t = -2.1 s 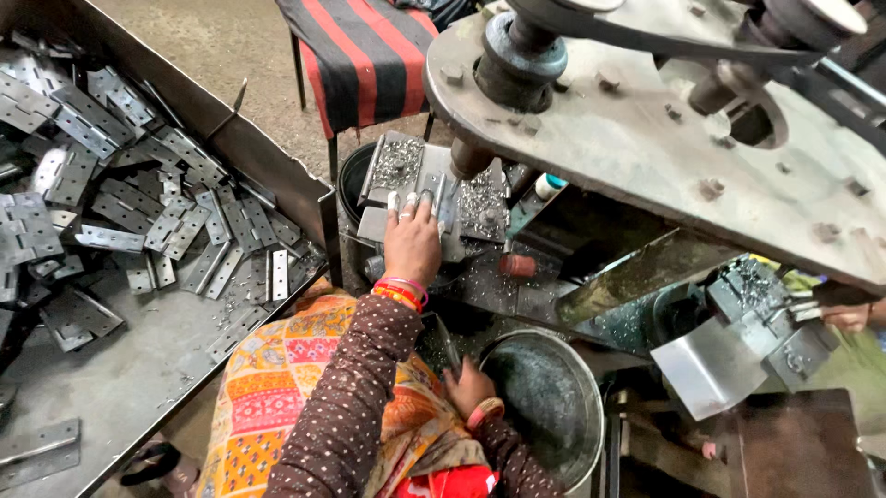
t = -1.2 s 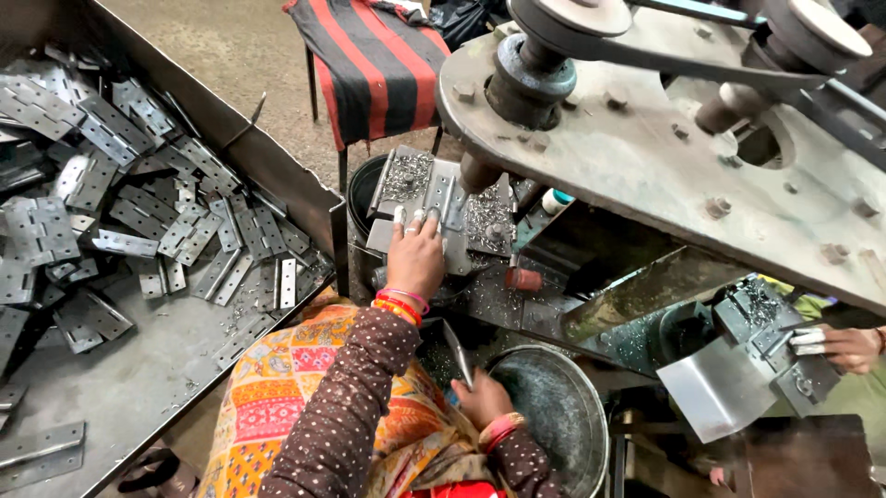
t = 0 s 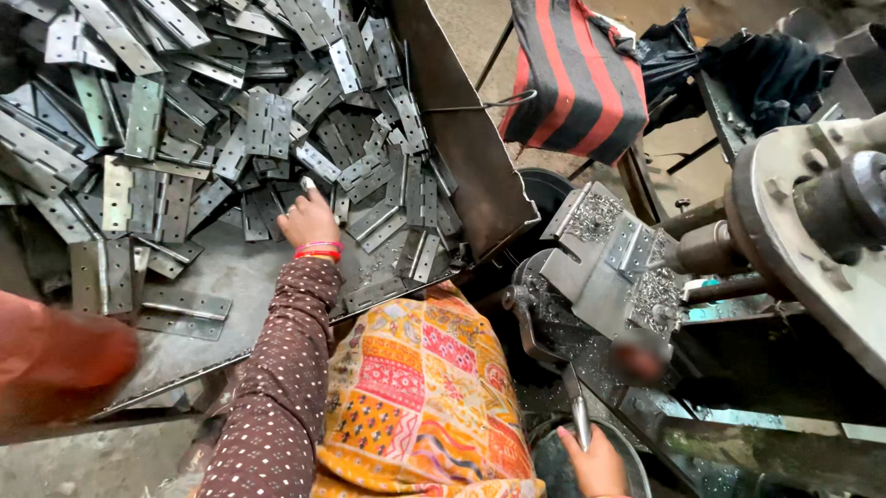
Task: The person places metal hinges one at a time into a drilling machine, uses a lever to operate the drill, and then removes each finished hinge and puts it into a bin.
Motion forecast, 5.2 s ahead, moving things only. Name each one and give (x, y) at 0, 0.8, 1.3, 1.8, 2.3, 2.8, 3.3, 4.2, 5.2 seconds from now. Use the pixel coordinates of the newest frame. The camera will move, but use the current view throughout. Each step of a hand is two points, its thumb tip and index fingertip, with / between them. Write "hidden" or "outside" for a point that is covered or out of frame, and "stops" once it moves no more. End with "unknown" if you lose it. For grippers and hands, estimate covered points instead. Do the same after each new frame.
bent metal drill lever: (577, 404) (565, 399) (565, 403) (568, 402) (569, 404) (551, 403) (537, 401) (546, 410) (534, 409)
steel hinge: (318, 208) (545, 211) (580, 236) (645, 312) (640, 307) (642, 305) (653, 292) (651, 291) (657, 262)
left hand: (316, 197)/(308, 186) (480, 237)/(484, 212) (507, 253)/(523, 233) (605, 318)/(594, 279) (604, 323)/(603, 305) (606, 321)/(606, 299) (603, 310)/(601, 296) (606, 307)/(608, 292) (611, 290)/(610, 280)
right hand: (562, 431)/(576, 432) (553, 427)/(574, 429) (551, 428)/(570, 434) (553, 429)/(573, 436) (555, 428)/(576, 438) (539, 431)/(555, 440) (524, 427)/(542, 428) (533, 435)/(547, 445) (524, 432)/(539, 432)

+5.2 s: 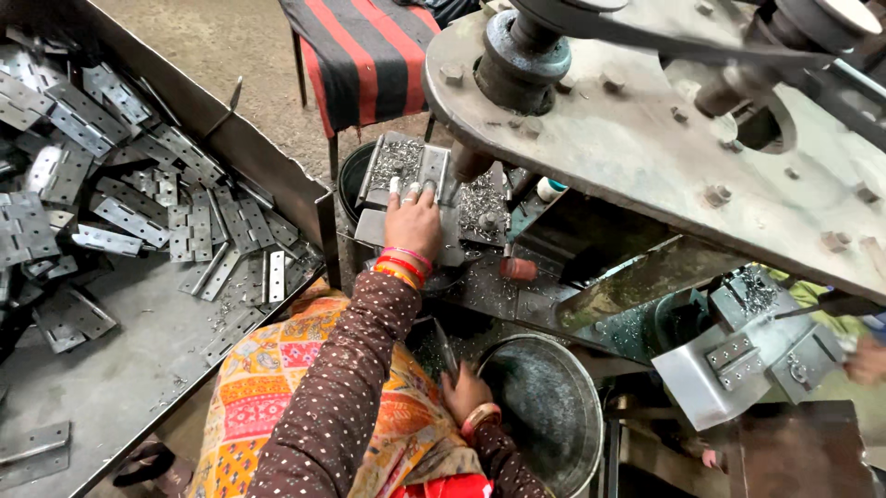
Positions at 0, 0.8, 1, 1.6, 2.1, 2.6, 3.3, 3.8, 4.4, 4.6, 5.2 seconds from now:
bent metal drill lever: (446, 349) (453, 333) (456, 331) (455, 333) (456, 332) (445, 347) (443, 343) (451, 344) (450, 346) (455, 342) (464, 334)
steel hinge: (435, 174) (435, 266) (438, 222) (412, 242) (432, 213) (430, 212) (433, 193) (438, 183) (436, 173) stops
left hand: (433, 216)/(432, 208) (432, 297)/(431, 282) (438, 243)/(434, 238) (427, 273)/(412, 244) (434, 236)/(428, 221) (427, 247)/(422, 236) (429, 229)/(426, 217) (432, 226)/(430, 215) (434, 223)/(434, 219) (424, 239)/(424, 225) (280, 274)/(270, 274)
right hand: (443, 372)/(460, 366) (449, 359)/(473, 360) (452, 357)/(474, 358) (449, 358)/(473, 358) (451, 359)/(472, 359) (443, 373)/(457, 367) (441, 368)/(457, 367) (445, 372)/(457, 368) (444, 371)/(458, 367) (449, 368)/(465, 370) (460, 362)/(474, 364)

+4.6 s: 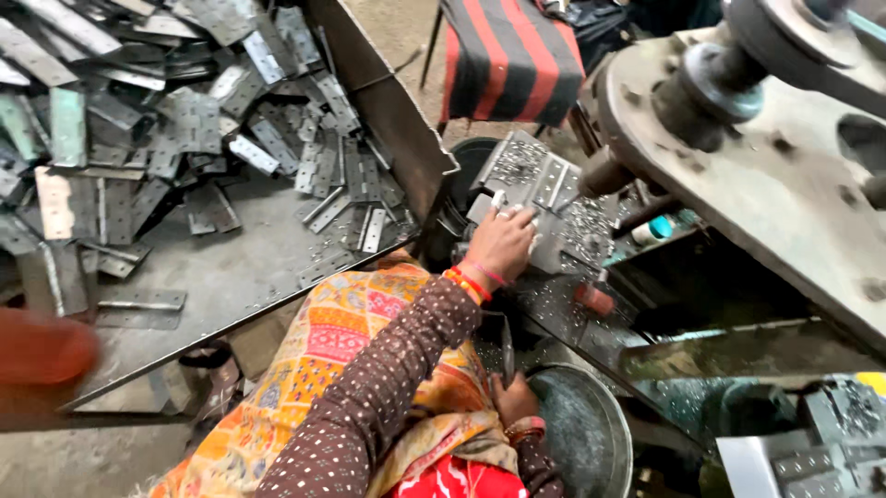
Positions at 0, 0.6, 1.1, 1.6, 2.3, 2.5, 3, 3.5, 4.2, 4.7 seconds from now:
steel hinge: hidden hidden (359, 224) (360, 226) (537, 235) (538, 223) (541, 217) (544, 210) (548, 205) (554, 180)
left hand: (525, 240)/(528, 227) (368, 232)/(359, 229) (352, 232)/(350, 226) (342, 233)/(337, 218) (523, 267)/(524, 246) (531, 251)/(528, 238) (526, 248)/(528, 231) (532, 236)/(530, 227) (528, 238)/(528, 231) (536, 218)/(537, 212)
right hand: (494, 372)/(508, 378) (511, 368)/(523, 376) (510, 367)/(525, 376) (506, 371)/(522, 378) (507, 366)/(530, 373) (507, 368)/(528, 374) (496, 373)/(511, 379) stops

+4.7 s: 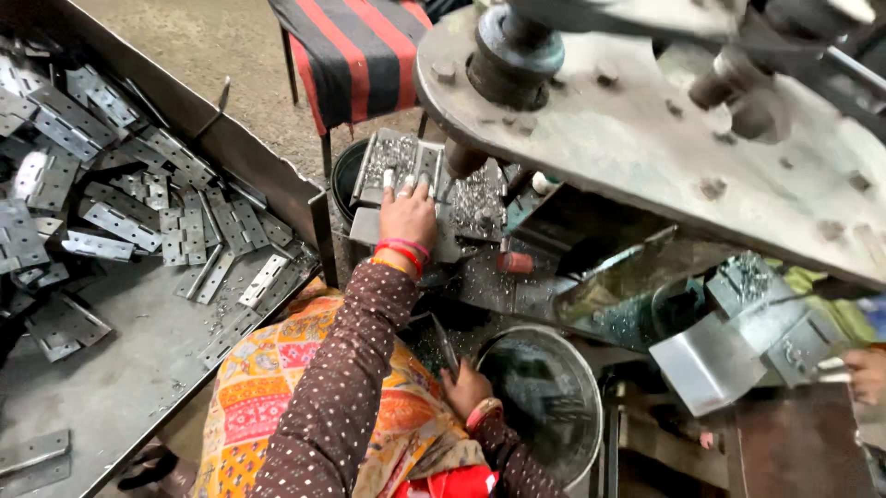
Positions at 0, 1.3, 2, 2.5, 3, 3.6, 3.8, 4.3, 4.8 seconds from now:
steel hinge: (431, 169) (415, 231) (425, 209) (425, 209) (427, 207) (428, 200) (427, 181) stops
left hand: (426, 210)/(427, 204) (431, 256)/(403, 225) (423, 232)/(416, 221) (422, 232)/(417, 221) (422, 233)/(419, 223) (421, 231)/(420, 220) (423, 213)/(422, 207) (418, 220)/(417, 212) (422, 230)/(422, 222)

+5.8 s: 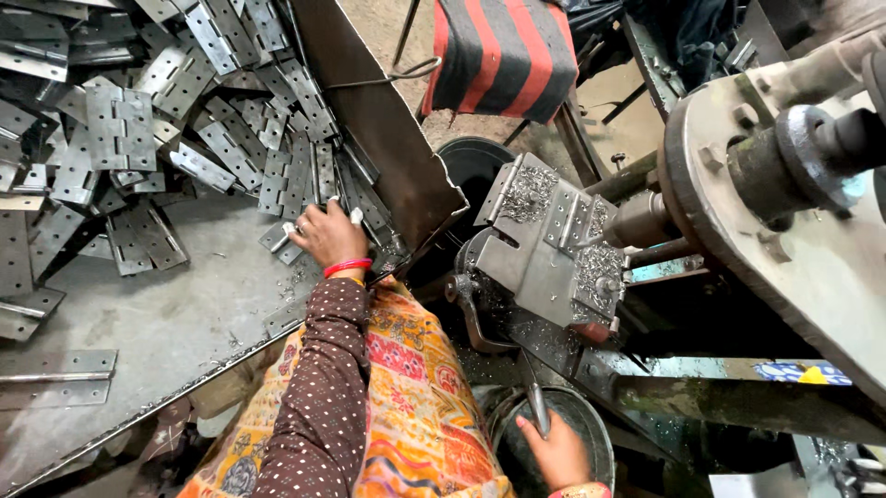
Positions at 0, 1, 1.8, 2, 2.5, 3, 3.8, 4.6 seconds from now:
bent metal drill lever: (534, 393) (524, 397) (504, 393) (509, 388) (492, 386) (497, 393) (493, 396) (509, 394)
steel hinge: (330, 194) (577, 307) (559, 270) (560, 277) (562, 267) (573, 258) (575, 233) (581, 237)
left hand: (345, 221)/(333, 210) (567, 351)/(588, 330) (542, 306)/(539, 294) (543, 306)/(540, 292) (543, 297)/(540, 282) (554, 288)/(552, 277) (543, 281)/(541, 272) (555, 275)/(553, 268)
right hand: (520, 420)/(537, 412) (513, 426)/(533, 429) (495, 423)/(506, 425) (499, 420)/(515, 424) (483, 412)/(494, 415) (490, 417)/(502, 422) (484, 421)/(494, 420) (500, 424)/(511, 425)

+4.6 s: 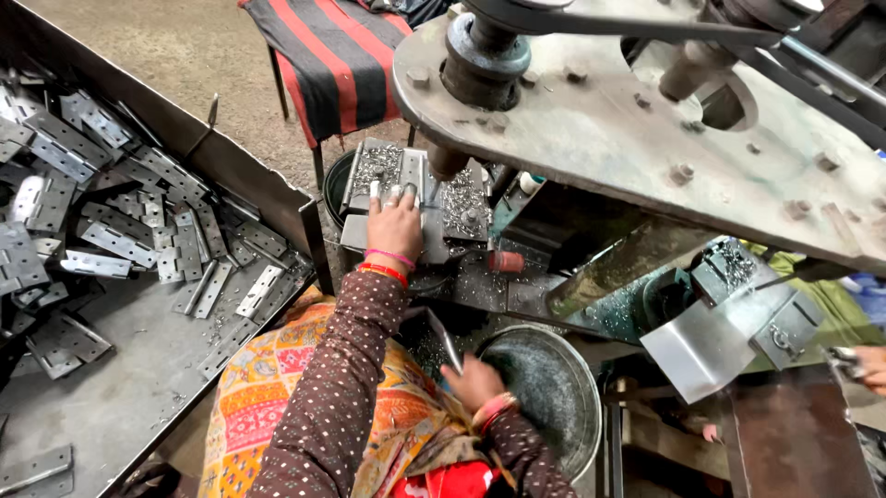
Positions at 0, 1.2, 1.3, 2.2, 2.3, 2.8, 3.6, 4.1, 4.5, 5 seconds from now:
steel hinge: (418, 180) (416, 228) (412, 234) (403, 215) (404, 215) (402, 211) (410, 211) (412, 205) (416, 196) (417, 186)
left hand: (413, 220)/(413, 216) (422, 246)/(393, 228) (423, 264)/(396, 245) (407, 240)/(402, 228) (409, 240)/(401, 230) (400, 247)/(398, 231) (406, 248)/(401, 231) (406, 235)/(406, 222) (408, 235)/(407, 224) (410, 228)/(409, 222)

